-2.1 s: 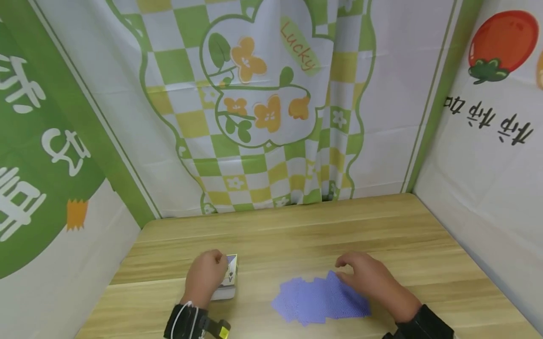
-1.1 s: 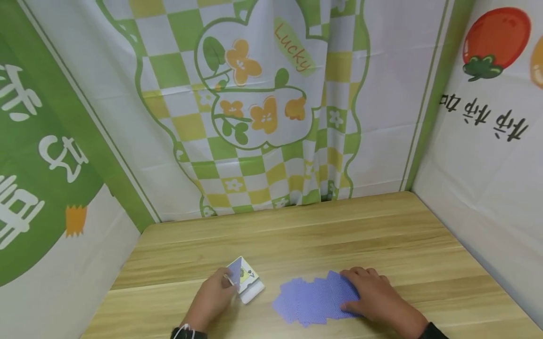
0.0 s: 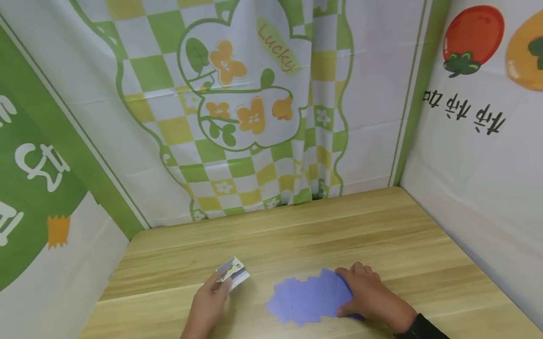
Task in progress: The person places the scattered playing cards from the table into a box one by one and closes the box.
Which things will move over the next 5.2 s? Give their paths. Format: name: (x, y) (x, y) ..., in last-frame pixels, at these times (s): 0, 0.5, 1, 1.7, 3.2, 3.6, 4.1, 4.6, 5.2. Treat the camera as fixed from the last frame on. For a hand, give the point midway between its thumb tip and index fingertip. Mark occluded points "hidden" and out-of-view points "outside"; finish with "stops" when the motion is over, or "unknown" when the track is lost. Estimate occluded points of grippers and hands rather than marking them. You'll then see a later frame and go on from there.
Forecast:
playing card box: (232, 273) (232, 271) (235, 275) (244, 268) (254, 260) (256, 261) (256, 263) (258, 263) (264, 269)
blue-backed playing card: (341, 294) (343, 296) (347, 301) (329, 296) (271, 295) (272, 294) (267, 285) stops
left hand: (222, 270) (219, 271) (226, 273) (237, 269) (251, 267) (252, 269) (253, 270) (254, 271) (261, 274)
right hand: (327, 290) (327, 289) (330, 285) (323, 280) (272, 288) (271, 287) (272, 278) (271, 274) (275, 275)

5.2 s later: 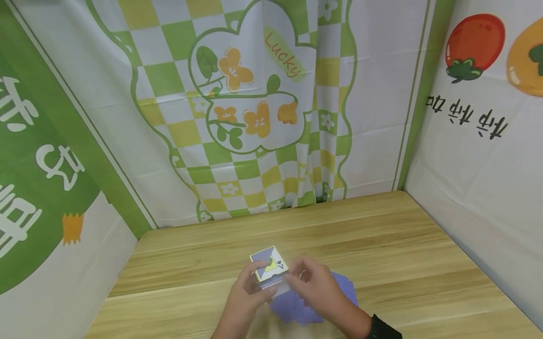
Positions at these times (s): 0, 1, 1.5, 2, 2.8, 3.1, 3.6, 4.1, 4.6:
playing card box: (269, 266) (265, 267) (257, 269) (256, 271) stops
blue-backed playing card: hidden hidden (340, 297) (334, 296) (322, 308) stops
left hand: (265, 273) (261, 275) (253, 275) (251, 278) stops
right hand: (279, 274) (306, 272) (331, 280) (319, 293) (314, 307) (313, 308) stops

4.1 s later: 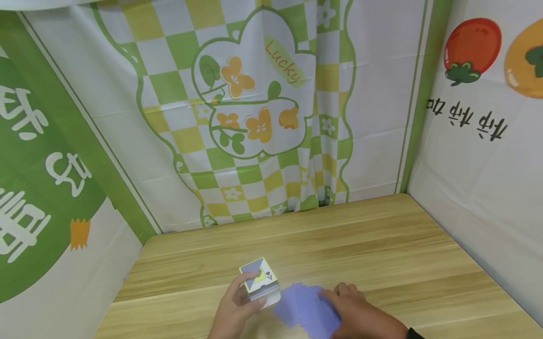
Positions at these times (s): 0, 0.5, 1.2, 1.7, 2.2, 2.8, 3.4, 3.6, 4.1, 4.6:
blue-backed playing card: (323, 315) (324, 315) (324, 315) (324, 315) (323, 317) (326, 318) (321, 300) (318, 291) (310, 266) (286, 295)
right hand: (314, 314) (315, 314) (318, 311) (317, 311) (311, 318) (311, 313) (314, 285) (314, 278) (307, 273) (292, 304)

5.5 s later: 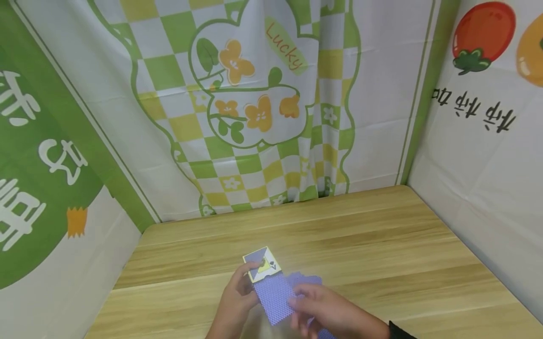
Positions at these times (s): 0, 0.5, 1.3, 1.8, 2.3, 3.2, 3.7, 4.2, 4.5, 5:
playing card box: (261, 265) (264, 265) (272, 270) (267, 269) stops
blue-backed playing card: (277, 297) (274, 285) (277, 286) hidden hidden hidden hidden hidden hidden hidden
left hand: (257, 274) (259, 275) (267, 280) (261, 279) stops
right hand: (281, 300) (280, 287) (282, 282) (304, 297) (329, 319) unknown

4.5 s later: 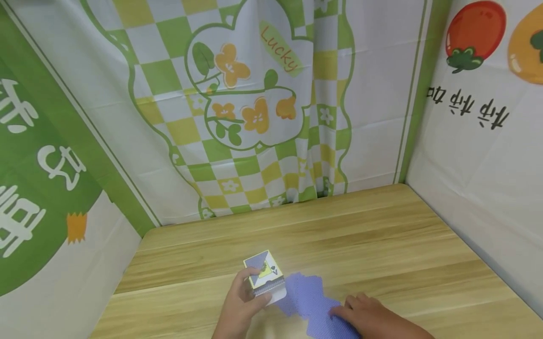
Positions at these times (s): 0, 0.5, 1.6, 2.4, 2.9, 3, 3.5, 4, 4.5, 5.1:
playing card box: (264, 271) (264, 271) (264, 270) (268, 269) (272, 271) (271, 270) (276, 274) (273, 275) stops
blue-backed playing card: (342, 326) (342, 321) (296, 298) (284, 307) (281, 296) (279, 294) (280, 291) hidden hidden hidden
left hand: (258, 281) (258, 282) (260, 280) (263, 281) (266, 283) (266, 283) (270, 285) (267, 286) stops
right hand: (326, 328) (335, 306) (303, 305) (291, 306) (288, 297) (289, 295) (288, 287) (291, 291) (299, 300) (302, 298)

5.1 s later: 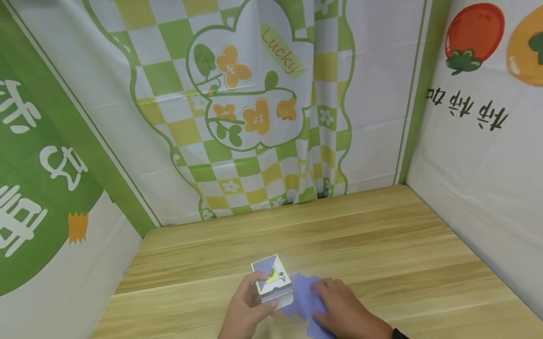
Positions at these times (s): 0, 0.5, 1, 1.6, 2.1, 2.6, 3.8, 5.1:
blue-backed playing card: (312, 298) (304, 296) (291, 304) (289, 308) (292, 315) (302, 303) (303, 309) (280, 295)
blue-backed playing card: hidden hidden (332, 296) (330, 296) (334, 298) (349, 292) stops
right hand: (303, 298) (289, 298) (277, 303) (283, 299) (284, 312) (292, 296) (292, 295) (288, 288)

